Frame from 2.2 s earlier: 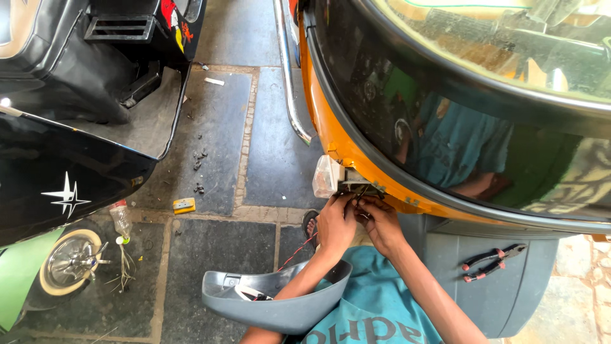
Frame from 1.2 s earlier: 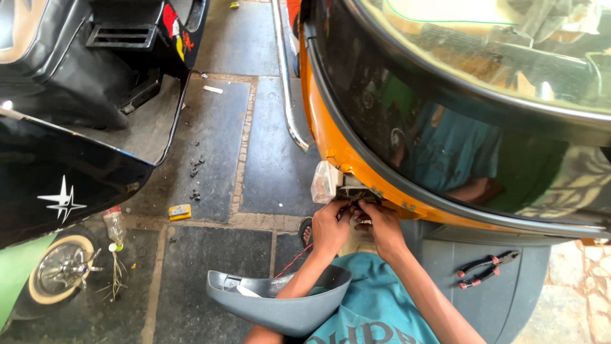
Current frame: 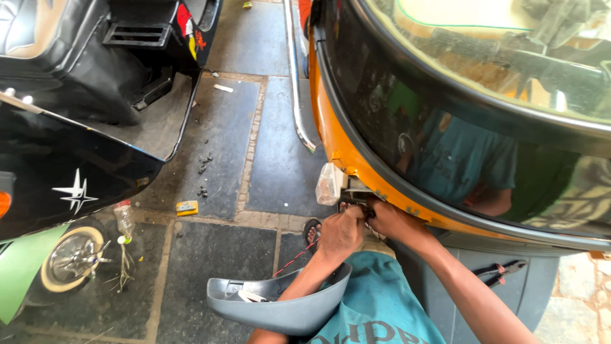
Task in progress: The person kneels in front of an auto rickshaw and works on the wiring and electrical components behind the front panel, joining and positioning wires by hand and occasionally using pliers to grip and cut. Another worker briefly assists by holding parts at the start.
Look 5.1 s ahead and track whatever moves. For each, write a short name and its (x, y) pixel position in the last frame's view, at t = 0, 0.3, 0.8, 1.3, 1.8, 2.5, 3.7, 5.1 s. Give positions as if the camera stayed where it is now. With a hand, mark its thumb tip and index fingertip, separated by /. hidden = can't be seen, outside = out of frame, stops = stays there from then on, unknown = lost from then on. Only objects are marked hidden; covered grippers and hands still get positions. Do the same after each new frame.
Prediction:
left hand: (361, 216)/(359, 215) (361, 217)/(361, 213) (356, 213)/(346, 203) (361, 214)/(348, 204) (363, 214)/(349, 203) (360, 214)/(358, 209) (361, 217)/(350, 207) (357, 217)/(358, 211)
right hand: (371, 216)/(372, 208) (367, 220)/(365, 204) (369, 213)/(366, 202) (369, 208)/(363, 200) (374, 219)/(367, 207) (374, 224)/(369, 209) (371, 221)/(363, 210) (373, 214)/(360, 202)

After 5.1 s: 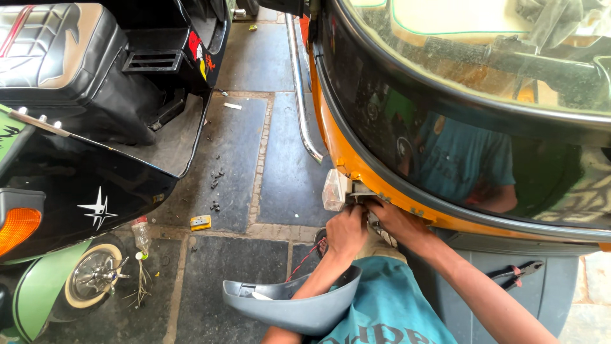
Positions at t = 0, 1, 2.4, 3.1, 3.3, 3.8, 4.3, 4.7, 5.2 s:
roll of black electrical tape: hidden hidden hidden (361, 237) (370, 239) (371, 242) (373, 245) hidden hidden
bundle of electrical wires: (365, 208) (361, 202) (362, 204) (368, 213) (372, 213) (385, 215) stops
grey plastic headlight cover: (292, 304) (304, 298) (294, 299) (285, 315) (298, 314) (327, 325) (301, 320) (293, 317) (296, 305)
left hand: (363, 217)/(363, 211) (362, 221)/(361, 217) (365, 215)/(364, 211) (359, 222)/(358, 217) (363, 218)/(367, 218) (379, 215)/(380, 231) (373, 223)/(379, 221) (377, 231)/(379, 234) (383, 234)/(384, 234)
right hand: (377, 212)/(364, 201) (374, 213)/(363, 203) (380, 213)/(371, 205) (385, 234)/(380, 230) (386, 222)/(382, 213) (394, 210)/(389, 207) (386, 231)/(385, 227) (387, 231)/(382, 222) (391, 235)/(396, 232)

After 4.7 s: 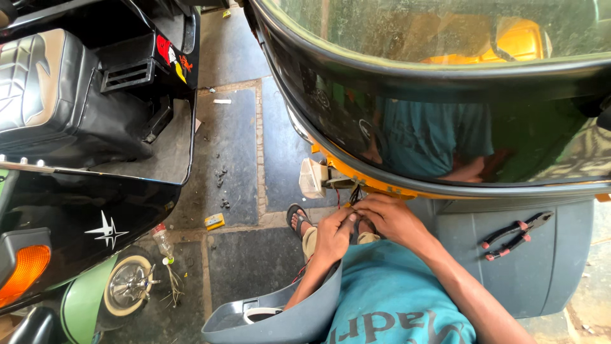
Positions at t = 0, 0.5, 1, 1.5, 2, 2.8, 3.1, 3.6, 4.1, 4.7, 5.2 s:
black and pink pliers: (516, 233) (516, 233) (518, 226) (450, 253) (378, 230) (383, 230) (380, 231) (377, 231) (380, 236) (496, 265) (503, 230)
bundle of electrical wires: (352, 199) (356, 196) (358, 193) (344, 192) (341, 193) (335, 194) (336, 193) (336, 193) (337, 192) (347, 187) (354, 185)
grey plastic headlight cover: (275, 314) (277, 302) (272, 293) (262, 303) (253, 290) (253, 281) (253, 280) (251, 281) (250, 279) (256, 290) (278, 297)
left hand: (352, 215)/(355, 217) (359, 216)/(361, 215) (357, 206)/(366, 204) (343, 207)/(351, 209) (347, 212)/(347, 212) (359, 220)/(339, 225) (358, 219)/(336, 224) (356, 218)/(335, 224) (352, 213)/(341, 220) (348, 206)/(354, 197) (359, 201)/(357, 195)
right hand: (361, 213)/(355, 205) (366, 217)/(371, 212) (482, 211)/(521, 212) (456, 279)/(441, 258) (387, 260)/(365, 236) (395, 259)/(377, 252) (393, 262)/(373, 252) (385, 265)/(366, 250) (379, 262)/(362, 244) (478, 263)/(474, 260) (479, 227)/(513, 217)

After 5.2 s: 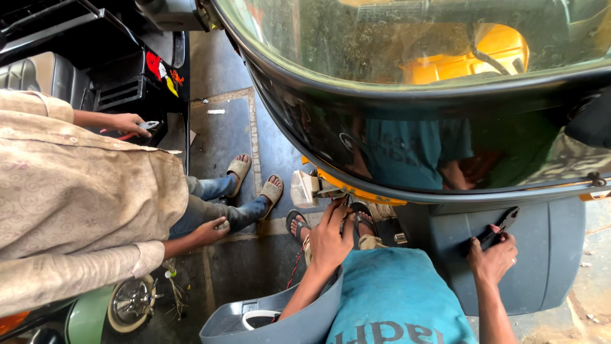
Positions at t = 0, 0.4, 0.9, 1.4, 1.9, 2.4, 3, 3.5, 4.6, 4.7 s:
grey plastic headlight cover: (274, 315) (280, 311) (273, 316) (270, 314) (275, 306) (272, 308) (275, 306) (281, 302) (275, 311) (276, 310)
left hand: (350, 216)/(347, 210) (346, 212)/(341, 211) (337, 209)/(340, 203) (337, 207)/(337, 205) (336, 204)/(342, 199) (336, 208)/(341, 203) (343, 207)/(347, 201) (339, 201)/(339, 196) (346, 210)/(345, 205) (348, 210)/(349, 207)
right hand: (470, 232)/(502, 221) (388, 231)/(383, 226) (359, 210)/(361, 206) (355, 203)/(355, 199) (354, 197)/(350, 198) (353, 197)/(348, 196) (356, 200)/(356, 196) (356, 201)/(355, 195) (354, 212)/(349, 197) (357, 211)/(350, 196)

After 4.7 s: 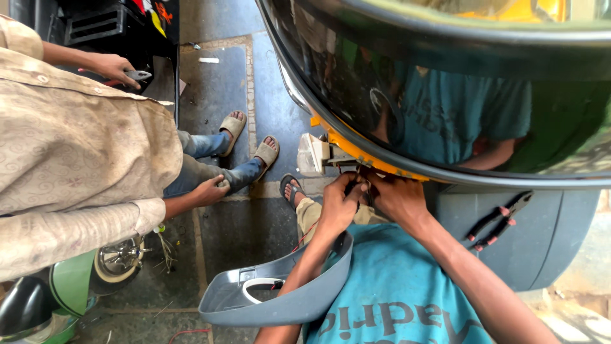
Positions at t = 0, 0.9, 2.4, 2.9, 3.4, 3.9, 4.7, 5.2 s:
black and pink pliers: (499, 220) (504, 224) (396, 190) (449, 204) (428, 208) (503, 220) (507, 226) (507, 226)
roll of black electrical tape: hidden hidden hidden (356, 188) (366, 192) (359, 207) (371, 200) (366, 194)
grey plastic headlight cover: (278, 288) (281, 289) (304, 278) (300, 297) (298, 301) (297, 312) (303, 305) (307, 303)
left hand: (363, 186)/(363, 182) (366, 183)/(365, 180) (364, 179)/(363, 166) (366, 178)/(364, 168) (370, 185)/(362, 174) (350, 197)/(352, 187) (356, 190)/(359, 180) (362, 188)/(365, 173)
right hand: (370, 187)/(364, 170) (488, 227)/(500, 221) (410, 213)/(393, 201) (469, 224)/(447, 212) (444, 226)/(433, 217) (487, 216)/(497, 220) (390, 217)/(390, 205) (381, 209)/(379, 200)

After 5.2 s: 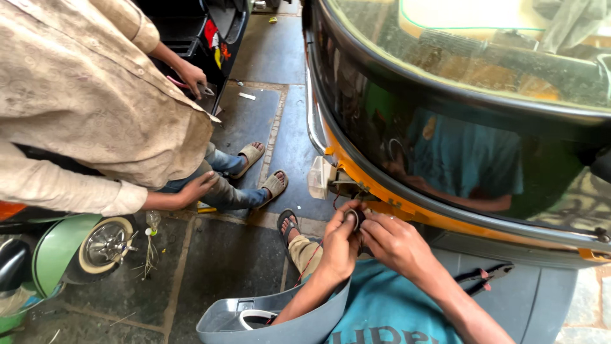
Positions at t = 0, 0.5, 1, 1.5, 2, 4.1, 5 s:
black and pink pliers: (482, 278) (482, 278) (482, 278) (482, 278) (482, 278) (482, 278) (468, 286)
roll of black electrical tape: (354, 220) (354, 228) (323, 221) (326, 229) (307, 232) (249, 200) hidden
grey plastic headlight cover: (275, 315) (271, 326) (275, 323) (270, 324) (266, 318) (241, 343) (262, 296)
left hand: (352, 216)/(357, 204) (353, 230)/(355, 222) (326, 211)/(328, 209) (327, 218)/(326, 211) (293, 225)/(308, 211) (269, 228)/(271, 223) (347, 225)/(349, 211)
right hand: (365, 234)/(364, 223) (375, 252)/(371, 240) (369, 262)/(364, 250) (341, 244)/(335, 221) (321, 237)/(322, 243) outside (445, 279)/(464, 292)

